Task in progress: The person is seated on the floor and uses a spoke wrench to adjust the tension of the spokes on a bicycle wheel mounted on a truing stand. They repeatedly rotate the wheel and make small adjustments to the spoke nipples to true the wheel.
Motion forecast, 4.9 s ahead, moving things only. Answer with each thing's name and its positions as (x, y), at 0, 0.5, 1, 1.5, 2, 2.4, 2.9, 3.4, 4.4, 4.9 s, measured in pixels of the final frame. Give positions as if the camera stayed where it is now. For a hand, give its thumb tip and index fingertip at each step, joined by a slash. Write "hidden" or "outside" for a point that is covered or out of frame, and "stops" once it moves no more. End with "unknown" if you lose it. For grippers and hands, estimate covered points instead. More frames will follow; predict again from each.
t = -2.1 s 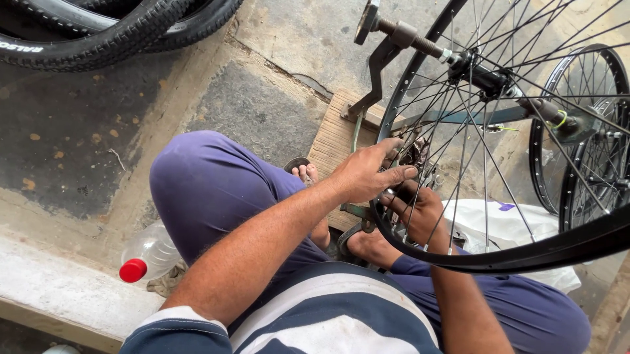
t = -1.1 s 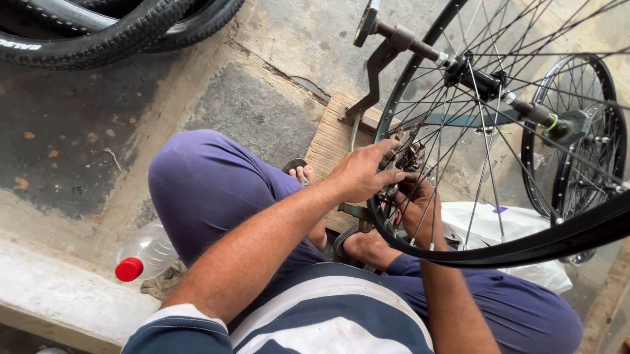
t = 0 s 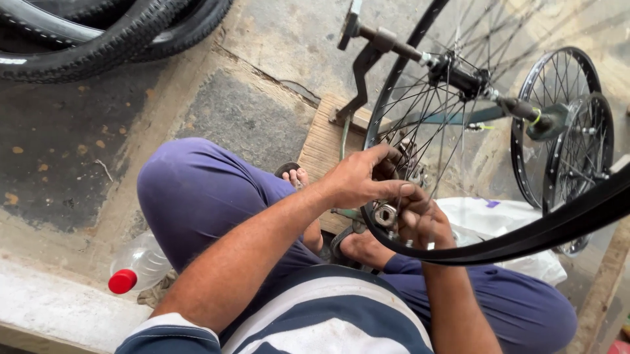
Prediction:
small round metal spoke wrench: (386, 215) (379, 209) (379, 202) (378, 202) (383, 206) (381, 209) (382, 202) (394, 228) (379, 200) (379, 189)
left hand: (410, 190)/(397, 160) (404, 188)/(391, 156) (401, 184)/(387, 138) (403, 184)/(386, 139) (405, 189)/(389, 143) (407, 188)/(390, 142) (405, 188)/(388, 140) (418, 192)/(395, 143) (390, 178)/(390, 172) (379, 200)/(370, 183)
right hand: (409, 216)/(396, 188) (377, 219)/(374, 199) (384, 199)/(383, 188) (385, 208)/(379, 198) (391, 210)/(387, 195) (377, 212)/(374, 202) (371, 199)/(392, 212) (406, 242)/(390, 214) (380, 207)/(384, 193) (385, 191)/(379, 186)

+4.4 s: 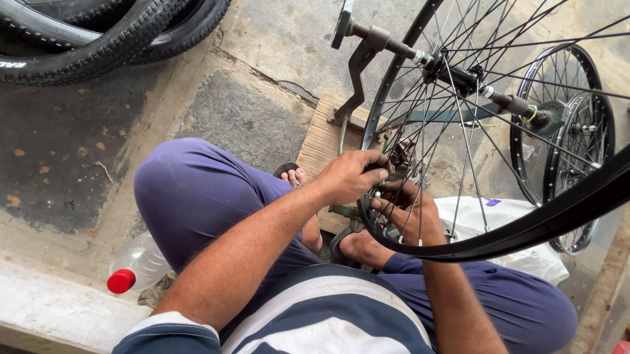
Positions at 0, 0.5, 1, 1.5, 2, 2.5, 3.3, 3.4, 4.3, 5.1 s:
black spoked bicycle wheel: (454, 75) (447, 77) (528, 75) (451, 79) (454, 80) (462, 78) (454, 80) (456, 80) stops
small round metal spoke wrench: (377, 197) (377, 186) (388, 189) (398, 192) (395, 192) (394, 192) (379, 191) (378, 192) stops
left hand: (388, 175)/(388, 170) (377, 197)/(369, 180) (479, 255)/(467, 207) (363, 238)/(374, 218) (372, 235)/(382, 218) (383, 248)/(391, 229) (389, 166)/(387, 156) (386, 171)/(385, 161) (382, 210)/(382, 189) (391, 179)/(385, 144)
right hand: (378, 204)/(382, 190) (384, 189)/(377, 183) (380, 180)/(382, 174) (408, 192)/(408, 186) (405, 192)/(402, 187) (402, 192)/(400, 187) (380, 197)/(381, 184) (376, 197)/(385, 187) (392, 203)/(386, 195) (386, 202)/(388, 189)

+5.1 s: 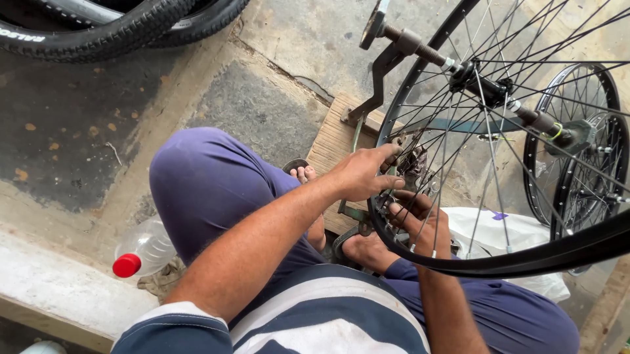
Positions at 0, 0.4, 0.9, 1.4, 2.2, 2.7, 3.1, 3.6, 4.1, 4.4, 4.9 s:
left hand: (401, 184)/(397, 148) (403, 186)/(397, 152) (408, 193)/(399, 155) (414, 197)/(403, 165) (413, 189)/(401, 163) (405, 184)/(409, 173) (390, 220)/(396, 201) (398, 188)/(395, 164) (411, 189)/(398, 140) stops
right hand: (393, 208)/(396, 194) (402, 204)/(405, 193) (396, 208)/(393, 192) (407, 219)/(402, 195) (399, 215)/(398, 202) (394, 208)/(397, 192) (403, 219)/(406, 210) (394, 212)/(395, 192) (393, 203)/(394, 185) (392, 206)/(391, 190) (378, 200)/(382, 192)

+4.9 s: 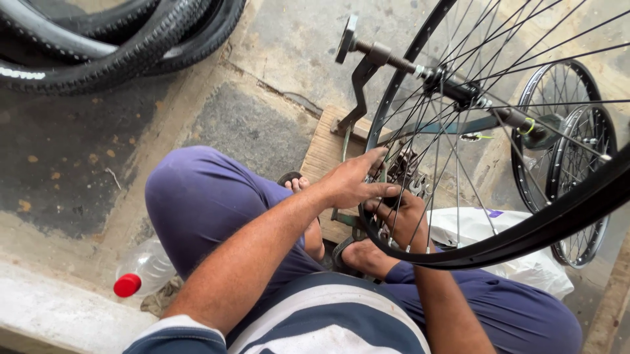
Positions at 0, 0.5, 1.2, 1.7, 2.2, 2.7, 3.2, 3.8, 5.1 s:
black spoked bicycle wheel: (454, 88) (446, 88) (451, 89) (452, 89) (449, 90) (436, 91) (429, 93) (428, 92) (451, 88)
small round metal spoke wrench: (374, 200) (408, 195) hidden hidden (410, 199) (408, 195) stops
left hand: (397, 191)/(382, 148) (400, 209)/(389, 181) (392, 169)/(386, 146) (373, 248)/(384, 227) (366, 250)/(377, 230) (350, 200)/(346, 193) (341, 201)/(343, 197) (346, 200)/(348, 192) (369, 251)/(377, 229)
right hand: (370, 206)/(373, 198) (409, 200)/(417, 193) (425, 206)/(427, 188) (415, 196)/(419, 183) (413, 199)/(416, 186) (412, 197)/(414, 185) (413, 194)/(415, 181) stops

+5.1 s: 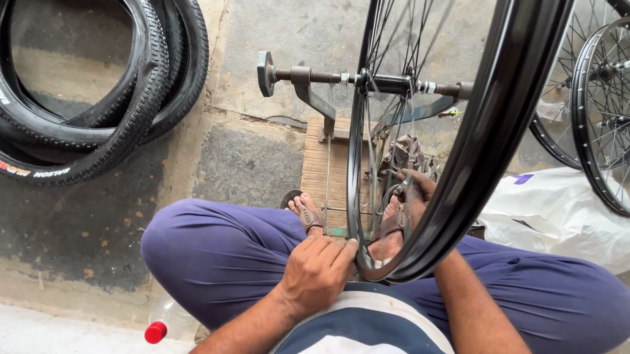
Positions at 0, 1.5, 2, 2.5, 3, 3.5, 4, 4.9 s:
small round metal spoke wrench: (402, 186) (365, 209) (363, 202) (360, 200) (368, 195) (368, 198) (365, 194) (391, 186)
left hand: (351, 262)/(353, 239) (347, 203)/(342, 187) (365, 194)/(354, 162) (365, 192)/(354, 161) (367, 209)/(358, 180) (368, 208)/(359, 179) (359, 189)/(352, 171) (351, 264)/(352, 243)
right hand: (409, 185)/(404, 174) (371, 209)/(366, 194) (360, 213)/(362, 205) (353, 211)/(346, 181) (371, 199)/(370, 182) (364, 206)/(374, 191) (357, 200)/(365, 187) (392, 188)/(398, 177)

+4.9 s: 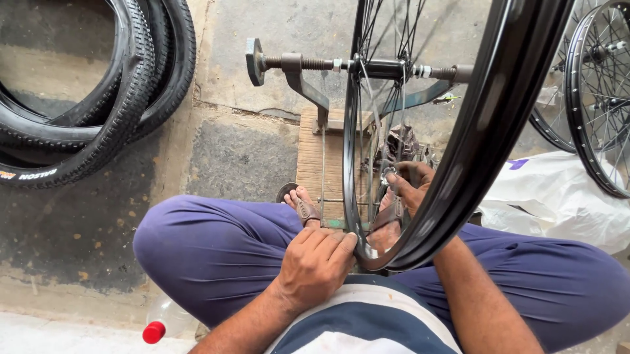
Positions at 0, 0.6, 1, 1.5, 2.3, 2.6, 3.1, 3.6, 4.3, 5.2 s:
small round metal spoke wrench: (388, 175) (389, 175) (387, 177) (361, 193) (357, 194) (352, 195) (372, 178) (384, 173) stops
left hand: (351, 255)/(351, 233) (360, 265)/(355, 246) (356, 260)/(354, 242) (357, 262)/(356, 243) (358, 262)/(356, 243) (357, 262)/(355, 244) (377, 280)/(359, 247) (348, 251)/(348, 226) (352, 253)/(353, 232) (356, 262)/(355, 241)
right hand: (389, 177)/(395, 166) (391, 177)/(397, 167) (391, 176)/(397, 169) (364, 195)/(362, 180) (345, 197)/(355, 186) (353, 208)/(348, 191) (373, 185)/(373, 168) (391, 177)/(392, 163) (388, 176)/(388, 164) (383, 179)/(384, 163)

